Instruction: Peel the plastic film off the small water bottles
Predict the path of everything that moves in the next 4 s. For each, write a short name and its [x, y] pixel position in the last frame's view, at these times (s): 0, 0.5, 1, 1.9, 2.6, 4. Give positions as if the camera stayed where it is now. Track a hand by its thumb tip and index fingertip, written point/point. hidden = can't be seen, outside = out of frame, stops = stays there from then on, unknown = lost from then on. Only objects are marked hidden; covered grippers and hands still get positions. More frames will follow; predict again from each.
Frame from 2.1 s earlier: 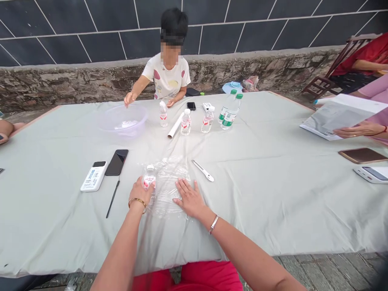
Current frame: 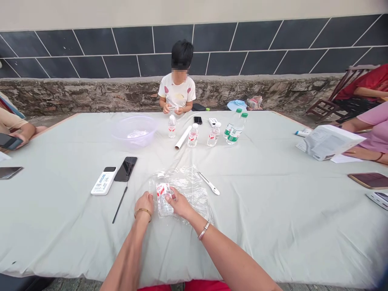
small water bottle with red label: [163, 195] [163, 191] [174, 193] hidden [187, 156] [182, 160]
clear plastic film: [183, 194] [183, 191] [177, 201] [173, 214] [168, 206] [162, 200]
left hand: [151, 192]/[151, 199] [153, 192]/[154, 192] [156, 206]/[156, 192] [155, 233]/[162, 233] [166, 195]/[167, 198] [168, 194]/[164, 195]
right hand: [166, 197]/[169, 187] [158, 196]/[171, 180] [172, 195]/[172, 188] unknown

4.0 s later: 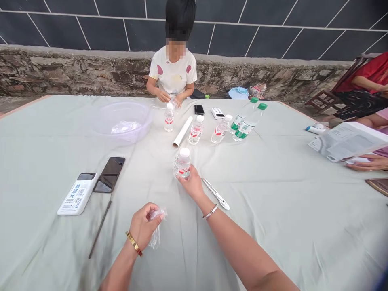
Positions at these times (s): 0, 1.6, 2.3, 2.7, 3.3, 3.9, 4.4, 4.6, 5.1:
small water bottle with red label: [182, 165] [159, 134] stops
small water bottle with red label: [169, 118] [171, 120] [190, 202] [185, 226] [180, 223] [180, 224] [179, 220] [179, 220] [169, 219]
clear plastic film: hidden hidden [188, 196] [183, 214] [179, 211] [181, 213] [180, 207] [180, 207] [173, 214]
white utility knife: [216, 195] [216, 195] [216, 195] [216, 195] [216, 195] [200, 190] [219, 232] [221, 199] [223, 203]
right hand: [179, 176]/[184, 165] [167, 129]/[173, 125] [180, 210]/[184, 204] [185, 215]/[188, 224] [196, 204]/[194, 210] [202, 193]/[200, 189] [224, 235]/[218, 231] [222, 201]/[218, 195] [192, 216]/[192, 226]

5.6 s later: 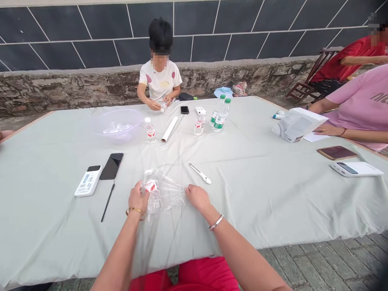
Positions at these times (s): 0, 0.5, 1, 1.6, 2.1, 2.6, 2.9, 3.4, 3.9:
small water bottle with red label: [152, 191] [148, 192] [158, 190] [164, 189] [171, 192] [174, 188] [183, 168] [181, 163] [181, 163]
clear plastic film: [166, 192] [169, 193] [178, 187] [177, 190] [173, 195] [163, 207] [158, 217] [161, 222] [153, 210]
left hand: [151, 189]/[144, 180] [144, 188]/[139, 186] [149, 190]/[153, 188] [154, 203]/[154, 193] [145, 195]/[143, 201] [137, 213]/[138, 217] [127, 231]/[130, 234] [151, 222]/[151, 230] [134, 217]/[136, 211]
right hand: [188, 188]/[189, 194] [192, 189]/[193, 192] [161, 190]/[168, 180] [162, 190]/[170, 179] [169, 191]/[173, 181] [174, 191]/[176, 178] [177, 178]/[186, 159] [166, 219]/[163, 184] [181, 209]/[178, 211]

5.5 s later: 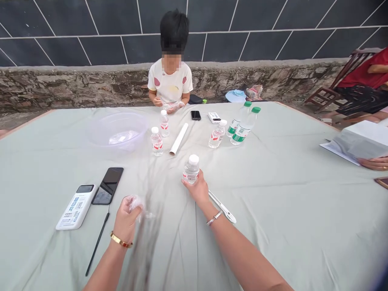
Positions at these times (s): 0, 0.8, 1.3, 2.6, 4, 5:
small water bottle with red label: [191, 171] [188, 134] stops
small water bottle with red label: [164, 124] [164, 124] [164, 124] hidden [183, 246] [179, 242]
clear plastic film: [136, 205] [125, 157] hidden hidden hidden hidden
white utility knife: [223, 208] [223, 208] [223, 208] [223, 208] [223, 208] outside
left hand: [144, 204]/[136, 199] [131, 155]/[123, 152] [124, 135]/[119, 133] [167, 222]/[167, 219] [176, 229]/[171, 219] [168, 231]/[172, 227]
right hand: [184, 180]/[193, 169] [184, 157]/[187, 150] [170, 166]/[165, 162] unknown

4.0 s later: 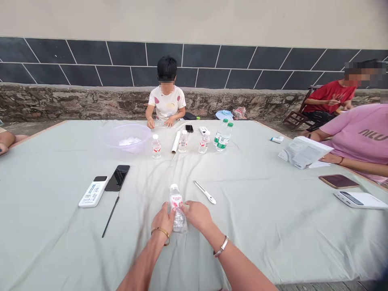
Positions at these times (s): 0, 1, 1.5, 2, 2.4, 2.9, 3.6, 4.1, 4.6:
small water bottle with red label: [177, 208] [174, 208] [179, 206] [182, 209] [183, 212] [186, 207] [184, 207] [181, 206] [169, 209]
clear plastic film: [178, 213] [174, 214] [179, 213] [183, 216] [185, 220] [186, 216] [181, 220] [176, 219] [170, 226]
white utility knife: [206, 193] [203, 252] [202, 190] [206, 194] stops
left hand: [172, 205]/[168, 202] [166, 209]/[168, 209] [171, 207]/[173, 209] [176, 204]/[175, 204] [173, 205]/[173, 200] [180, 237]/[178, 247] [169, 239]/[167, 249] [181, 251]/[179, 265] [167, 214]/[162, 207]
right hand: [184, 200]/[187, 199] [208, 241]/[202, 240] [203, 195]/[202, 189] unknown

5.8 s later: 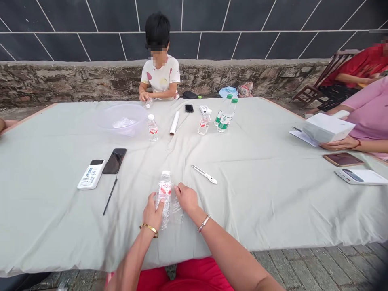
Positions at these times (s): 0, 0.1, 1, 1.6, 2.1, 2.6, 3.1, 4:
small water bottle with red label: [164, 196] [165, 196] [166, 194] [168, 194] [168, 195] [165, 194] [161, 187] [154, 195]
clear plastic film: [172, 207] [173, 207] [174, 206] [175, 205] [175, 205] [174, 198] [175, 195] [176, 204]
left hand: [161, 198]/[156, 193] [162, 199]/[157, 194] [162, 199]/[158, 194] [163, 199]/[158, 193] [163, 200]/[160, 192] [159, 196]/[157, 198] [174, 194]/[168, 182] [157, 198]/[150, 197]
right hand: [176, 187]/[177, 193] [177, 186]/[178, 193] [179, 181]/[177, 183] [179, 176]/[179, 182] [176, 174]/[175, 179] [176, 186]/[181, 178] [184, 184]/[180, 191] [191, 180]/[194, 175]

